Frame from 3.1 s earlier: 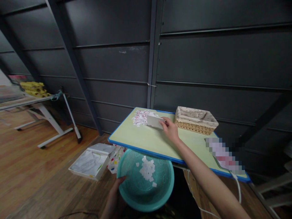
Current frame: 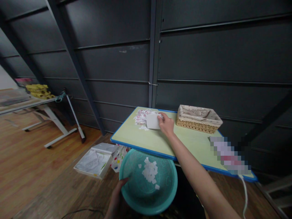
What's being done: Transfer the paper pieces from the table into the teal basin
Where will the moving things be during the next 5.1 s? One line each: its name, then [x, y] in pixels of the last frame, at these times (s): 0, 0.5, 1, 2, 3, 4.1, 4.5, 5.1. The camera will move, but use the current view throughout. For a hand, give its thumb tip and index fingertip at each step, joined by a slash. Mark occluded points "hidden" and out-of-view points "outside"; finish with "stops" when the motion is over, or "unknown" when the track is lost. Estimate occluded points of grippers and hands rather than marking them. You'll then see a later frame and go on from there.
teal plastic basin: hidden [148, 181] [146, 178] stops

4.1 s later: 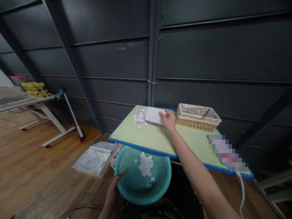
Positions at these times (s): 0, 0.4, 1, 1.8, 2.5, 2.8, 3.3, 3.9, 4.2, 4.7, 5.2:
white flat scraper card: [155, 116] [154, 118] [150, 119] [151, 120] [151, 120] [151, 121] [149, 121] [149, 121] [152, 120] stops
right hand: [161, 112]/[162, 110] [159, 115]/[158, 112] [155, 116]/[154, 113] [157, 115]/[156, 112] [156, 116]/[155, 113] [157, 115]/[156, 113] [154, 117]/[154, 114] [154, 116]/[154, 114] [156, 116]/[155, 113] stops

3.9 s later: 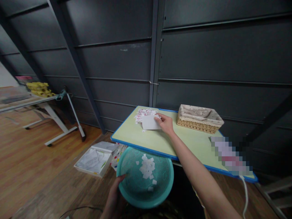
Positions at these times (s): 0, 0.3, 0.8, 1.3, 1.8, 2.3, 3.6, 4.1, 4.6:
white flat scraper card: [151, 122] [153, 121] [155, 120] [154, 121] [153, 121] [158, 123] [164, 126] [164, 125] [162, 126]
left hand: [128, 174]/[129, 168] [128, 174]/[129, 169] [127, 174]/[131, 169] [128, 174]/[130, 169] [127, 174]/[132, 169] [130, 174]/[131, 166] [131, 175]/[136, 169] [132, 174]/[135, 169] [131, 175]/[133, 169]
right hand: [156, 117]/[155, 115] [158, 117]/[156, 114] [160, 116]/[159, 113] [159, 117]/[158, 114] [158, 117]/[157, 114] [162, 119]/[161, 116] [169, 120]/[168, 119] [170, 120]/[168, 119] [167, 121]/[165, 119]

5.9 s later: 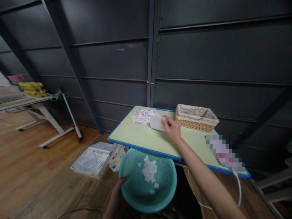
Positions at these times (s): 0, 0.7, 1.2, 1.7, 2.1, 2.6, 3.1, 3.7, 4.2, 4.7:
teal plastic basin: [148, 179] [148, 180] [148, 179] [147, 177] [145, 174] [142, 172] [143, 174] stops
small white paper pieces: [149, 130] [149, 131] [149, 131] [147, 134] [145, 139] [147, 133] [149, 131] [150, 128] [148, 130] [148, 130]
left hand: [129, 175]/[128, 172] [131, 176]/[129, 171] [128, 174]/[132, 170] [128, 173]/[128, 167] [127, 172]/[129, 165] [126, 172]/[126, 164] [127, 171]/[128, 164] [126, 172]/[129, 166] [126, 173]/[130, 167] [127, 172]/[131, 167]

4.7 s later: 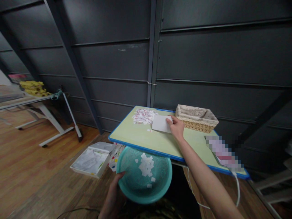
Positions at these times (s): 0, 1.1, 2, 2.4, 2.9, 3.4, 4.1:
white flat scraper card: [162, 123] [157, 125] [155, 128] [153, 128] [150, 135] [154, 124] [162, 124]
small white paper pieces: [149, 130] [148, 132] [145, 135] [143, 138] [141, 146] hidden hidden
right hand: [168, 119]/[166, 117] [162, 120]/[162, 118] [160, 122]/[160, 120] [159, 123]/[158, 121] [154, 130]/[154, 126] [158, 123]/[163, 124] [167, 127]/[167, 129]

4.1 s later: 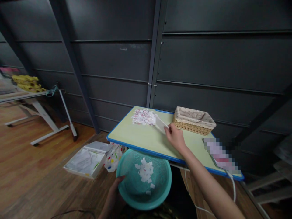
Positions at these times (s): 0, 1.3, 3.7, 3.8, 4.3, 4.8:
teal plastic basin: [144, 178] [143, 178] [136, 173] [137, 173] [138, 169] [137, 169]
white flat scraper card: [161, 125] [149, 120] [151, 127] [150, 127] [149, 128] [147, 137]
left hand: [127, 175]/[129, 168] [125, 173]/[127, 170] [115, 167]/[117, 162] [116, 166]/[118, 161] [124, 168]/[125, 163] unknown
right hand: [166, 129]/[166, 130] [155, 119]/[153, 119] [155, 127]/[155, 127] [155, 127]/[153, 126] [153, 126]/[151, 125] [151, 133]/[148, 131]

